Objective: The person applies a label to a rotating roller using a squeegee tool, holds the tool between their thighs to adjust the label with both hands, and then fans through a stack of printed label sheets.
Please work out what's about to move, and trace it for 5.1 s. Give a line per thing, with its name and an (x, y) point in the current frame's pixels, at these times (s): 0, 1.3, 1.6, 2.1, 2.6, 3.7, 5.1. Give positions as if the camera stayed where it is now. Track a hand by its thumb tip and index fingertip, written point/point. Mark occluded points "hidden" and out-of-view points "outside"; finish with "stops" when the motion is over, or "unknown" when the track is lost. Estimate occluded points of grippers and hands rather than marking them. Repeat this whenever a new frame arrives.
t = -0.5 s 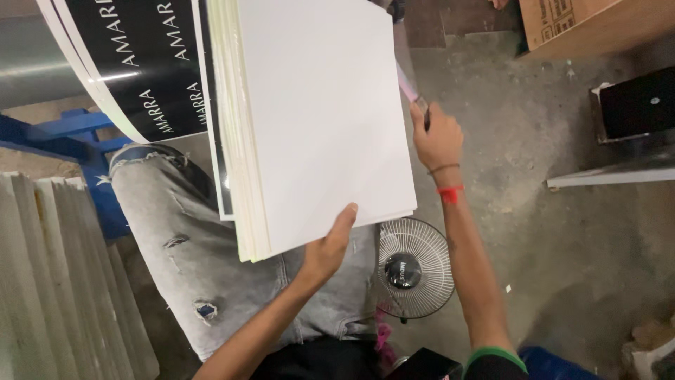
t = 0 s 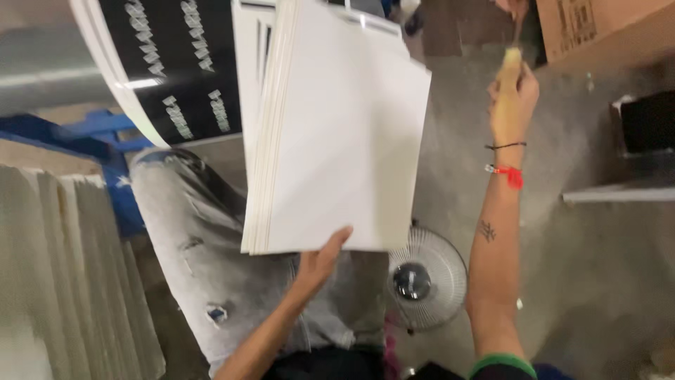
red-handled blade tool: (509, 76) (324, 351) stops
stack of black AMARRA label sheets with white backs: (335, 132) (336, 142) (347, 146) (359, 144) (346, 137) (344, 152) (302, 292)
left hand: (348, 227)/(345, 216) (348, 229)/(351, 233) (359, 247)/(350, 233) (285, 199)/(257, 173) (296, 198)/(293, 184) (305, 199)/(279, 154) (249, 373)/(325, 318)
right hand: (513, 58)/(500, 82) (379, 247)/(354, 229) (397, 240)/(373, 223) (415, 229)/(398, 217) (480, 254)/(514, 228) (450, 144)/(431, 136) (442, 312)/(429, 292)

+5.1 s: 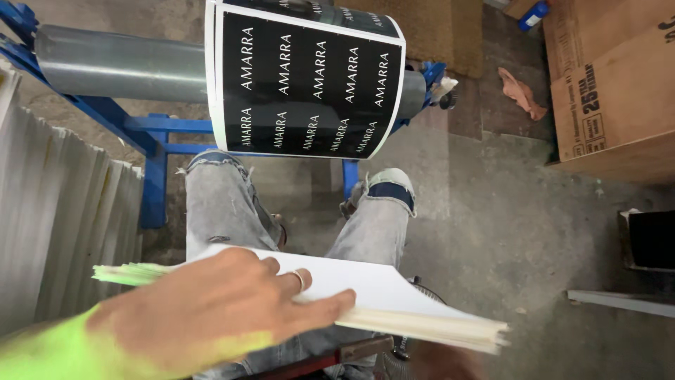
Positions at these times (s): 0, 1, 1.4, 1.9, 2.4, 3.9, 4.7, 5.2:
stack of black AMARRA label sheets with white backs: (311, 293) (321, 226) (325, 216) (321, 181) (313, 173) outside outside outside
left hand: (269, 325)/(342, 287) (162, 190)/(192, 165) (196, 182)/(199, 194) (262, 208)/(236, 172) (259, 207)/(241, 181) outside outside outside
right hand: (438, 350)/(427, 329) (401, 262)/(414, 241) (405, 249)/(423, 230) (362, 236)/(377, 222) (358, 212)/(375, 200) (327, 192)/(317, 182) (342, 184)/(335, 184) (341, 186)/(334, 186)

